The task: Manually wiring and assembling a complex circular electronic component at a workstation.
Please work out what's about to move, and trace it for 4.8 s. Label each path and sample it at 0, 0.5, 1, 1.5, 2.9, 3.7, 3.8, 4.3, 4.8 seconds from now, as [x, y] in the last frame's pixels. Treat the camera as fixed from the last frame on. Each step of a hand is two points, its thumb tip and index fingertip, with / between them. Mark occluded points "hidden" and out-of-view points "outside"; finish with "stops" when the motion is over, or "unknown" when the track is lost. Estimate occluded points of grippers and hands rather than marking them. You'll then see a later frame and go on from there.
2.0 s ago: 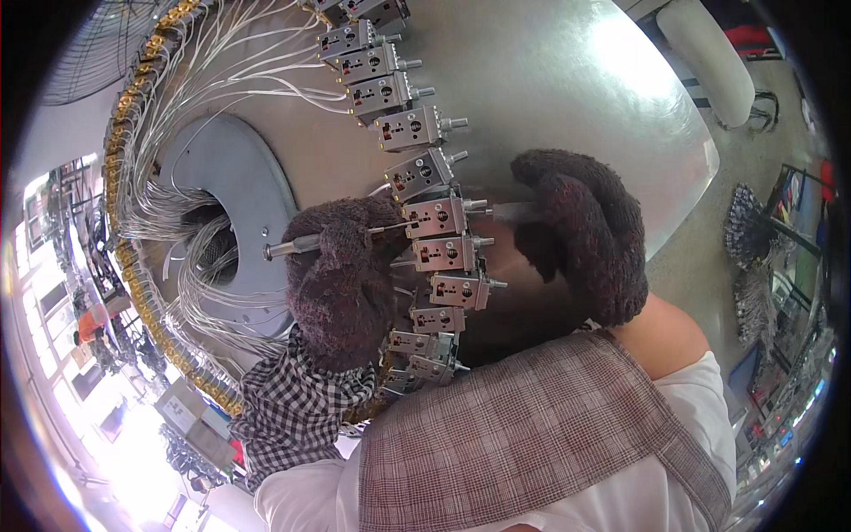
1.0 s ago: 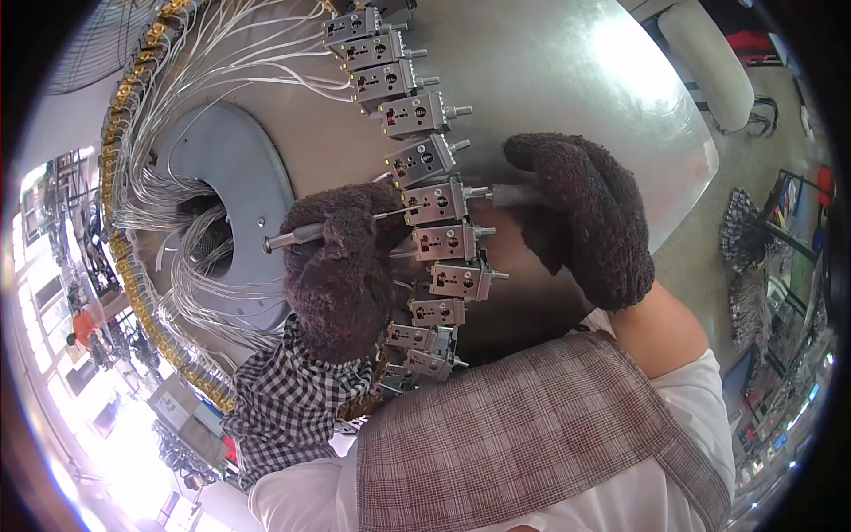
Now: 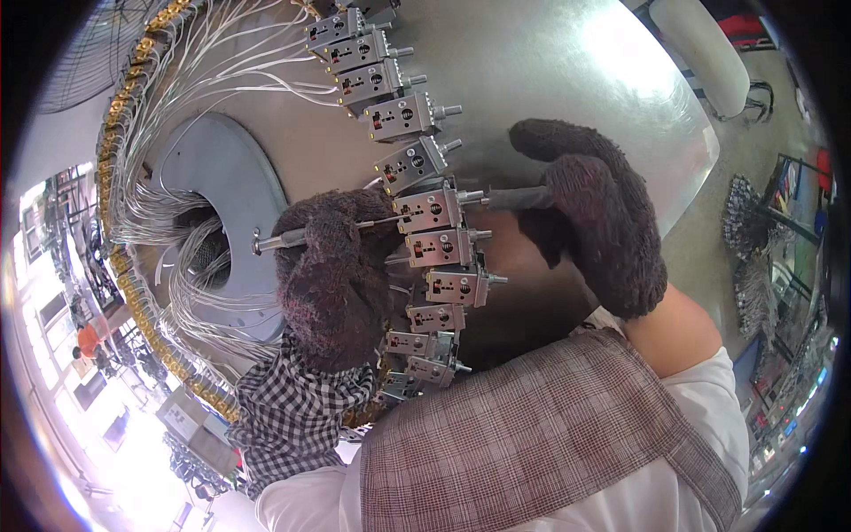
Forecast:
thin metal screwdriver with flat end cap: [307, 235] [314, 238] [309, 238] [311, 273] [316, 262] [315, 264] stops
screwdriver with gray wrapped handle: [521, 198] [523, 191] [515, 197] [529, 239] [516, 234] stops
left hand: [326, 241]/[331, 207] [329, 228]/[352, 214] [332, 235]/[343, 206] [335, 279]/[350, 234] [331, 243]/[360, 227] [336, 257]/[360, 227] [331, 260]/[353, 229] [325, 260]/[346, 234] [334, 257]/[355, 233]
right hand: [554, 174]/[530, 138] [536, 191]/[516, 146] [546, 167]/[527, 132] [571, 222]/[557, 169] [540, 226]/[522, 191] [555, 223]/[534, 166] [550, 219]/[529, 169] [552, 220]/[529, 175] [553, 214]/[526, 180]

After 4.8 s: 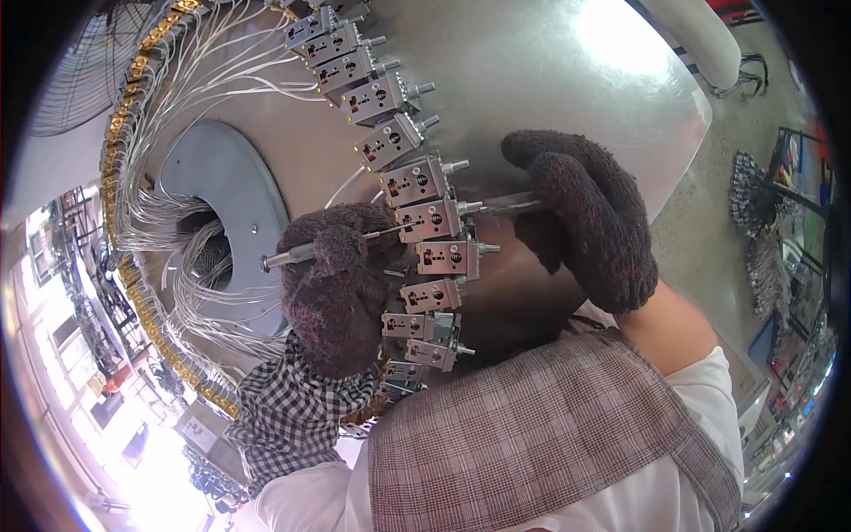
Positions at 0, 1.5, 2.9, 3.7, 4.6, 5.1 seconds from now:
thin metal screwdriver with flat end cap: [314, 250] [329, 268] [333, 270] [329, 264] [336, 262] [337, 265]
screwdriver with gray wrapped handle: [516, 202] [529, 260] [529, 254] [528, 256] [536, 256] [534, 252]
left hand: [331, 236]/[352, 213] [353, 247]/[393, 244] [358, 253]/[392, 240] [347, 243]/[400, 229] [350, 248]/[399, 230] [361, 251]/[391, 232]
right hand: [551, 175]/[521, 146] [563, 252]/[558, 186] [565, 230]/[541, 198] [565, 246]/[553, 186] [571, 252]/[559, 185] [576, 231]/[545, 195]

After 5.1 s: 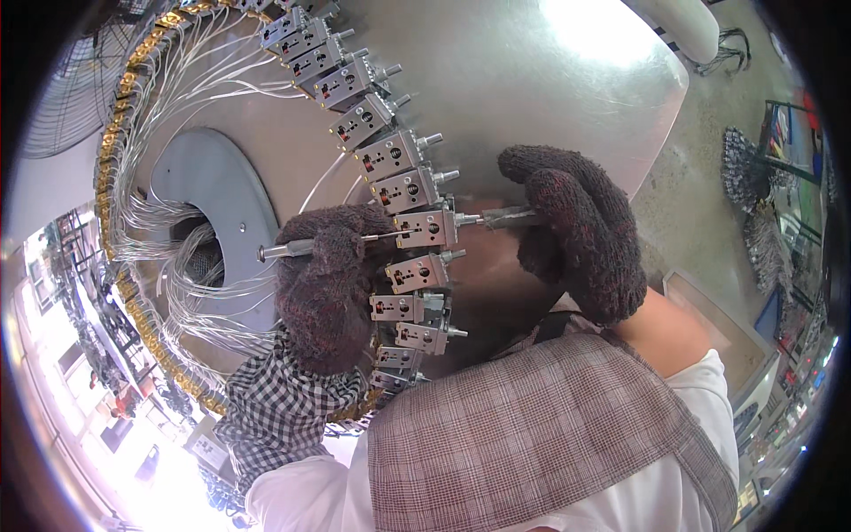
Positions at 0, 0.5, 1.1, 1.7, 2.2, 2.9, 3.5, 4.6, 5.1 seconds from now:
thin metal screwdriver with flat end cap: [312, 246] [310, 235] [298, 99] [292, 37] [276, 75] [290, 68] [285, 73] [272, 69] [263, 64]
screwdriver with gray wrapped handle: [511, 217] [527, 210] [449, 39] [471, 4] outside [484, 2] outside [454, 2] outside
circular fixture of wired metal thermostats: [262, 215] [262, 215] [248, 192] [236, 111] [230, 82] stops
left hand: [333, 227]/[366, 212] [320, 217]/[362, 206] [317, 68]/[358, 76] [314, 0]/[356, 3] [288, 55]/[312, 42] [297, 50]/[342, 40] [292, 52]/[351, 39] [291, 55]/[317, 38] [279, 50]/[312, 35]
right hand: [549, 188]/[517, 161] [561, 193]/[538, 145] [499, 2]/outside outside outside outside outside outside outside

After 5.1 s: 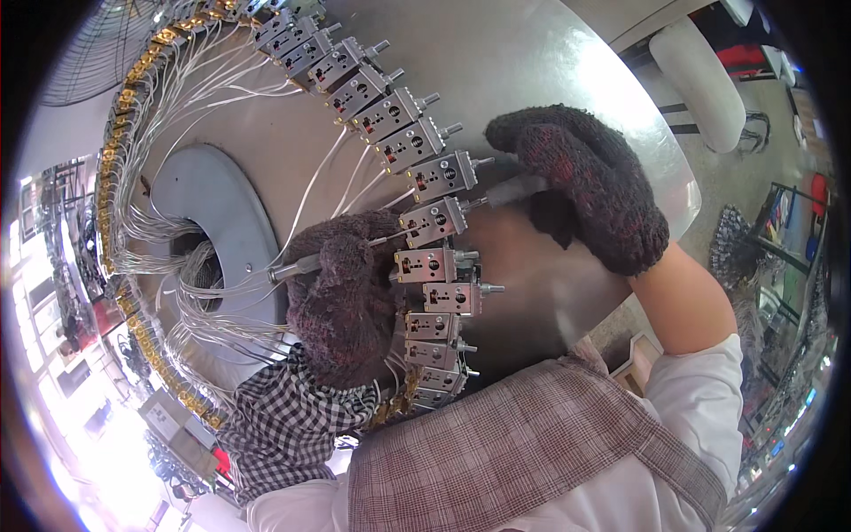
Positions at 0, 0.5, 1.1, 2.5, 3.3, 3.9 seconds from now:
thin metal screwdriver with flat end cap: [319, 261] [311, 258] [308, 261] [293, 252] [286, 273] [284, 264]
screwdriver with gray wrapped handle: [516, 189] [509, 187] [499, 185] [480, 180] [490, 245] [476, 251]
left hand: [337, 249]/[370, 222] [330, 241]/[355, 216] [325, 246]/[355, 218] [311, 240]/[341, 206] [284, 274]/[308, 245] [297, 255]/[313, 235]
right hand: [533, 140]/[504, 133] [522, 135]/[498, 131] [518, 139]/[494, 125] [499, 138]/[475, 123] [529, 229]/[515, 180] [510, 237]/[502, 182]

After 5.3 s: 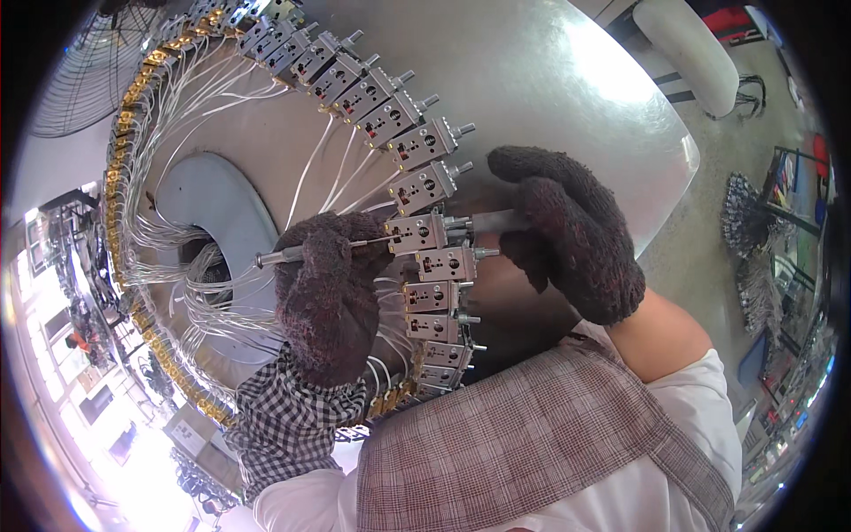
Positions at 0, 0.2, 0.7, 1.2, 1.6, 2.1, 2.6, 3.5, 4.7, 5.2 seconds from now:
thin metal screwdriver with flat end cap: [306, 253] [305, 252] [306, 250] [305, 252] [305, 254] [302, 253] [298, 254] [322, 276] [331, 276] [330, 274]
screwdriver with gray wrapped handle: [499, 221] [497, 219] [500, 221] [496, 221] [495, 221] [491, 222] [488, 222] [522, 253] [519, 252] [516, 249]
left hand: [319, 243]/[336, 218] [318, 242]/[336, 219] [320, 239]/[341, 220] [315, 238]/[337, 221] [322, 241]/[334, 219] [305, 241]/[327, 221] [307, 244]/[327, 227] [342, 270]/[358, 249] [345, 266]/[377, 244] [342, 266]/[381, 243]
right hand: [534, 194]/[508, 162] [534, 190]/[510, 157] [506, 247]/[497, 184] [541, 186]/[514, 150] [530, 190]/[502, 166] [530, 190]/[504, 157] [524, 193]/[501, 157] [565, 234]/[524, 222] [549, 240]/[532, 190] [532, 254]/[526, 207]

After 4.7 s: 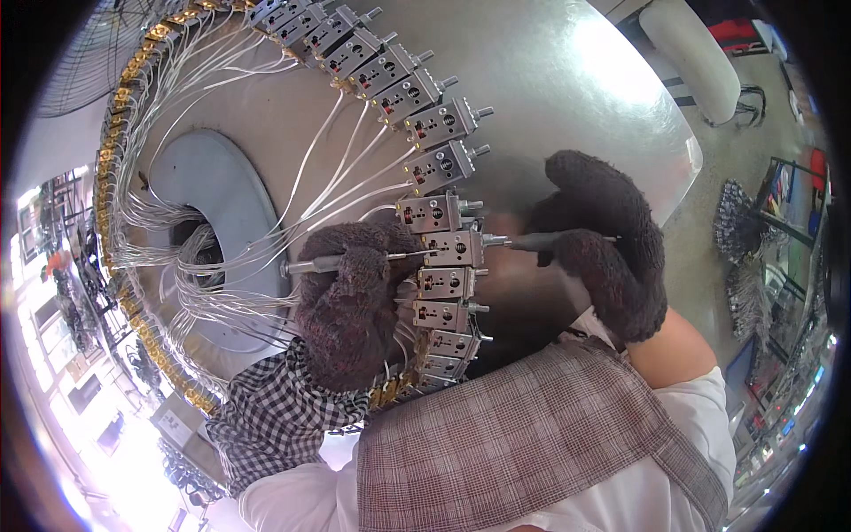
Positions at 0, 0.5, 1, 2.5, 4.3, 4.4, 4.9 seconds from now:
thin metal screwdriver with flat end cap: [338, 262] [336, 260] [331, 259] [329, 262] [315, 270] [311, 285] [314, 280]
screwdriver with gray wrapped handle: [540, 241] [536, 238] [532, 243] [524, 239] [535, 280] [533, 283] [511, 279]
left hand: [354, 251]/[386, 230] [352, 251]/[390, 229] [356, 246]/[380, 229] [334, 259]/[367, 239] [340, 251]/[366, 237] [310, 280]/[347, 248] [317, 274]/[358, 252]
right hand: [573, 229]/[553, 180] [552, 244]/[549, 196] [566, 224]/[549, 170] [560, 210]/[529, 195] [565, 284]/[551, 218] [577, 285]/[555, 234] [548, 277]/[536, 220]

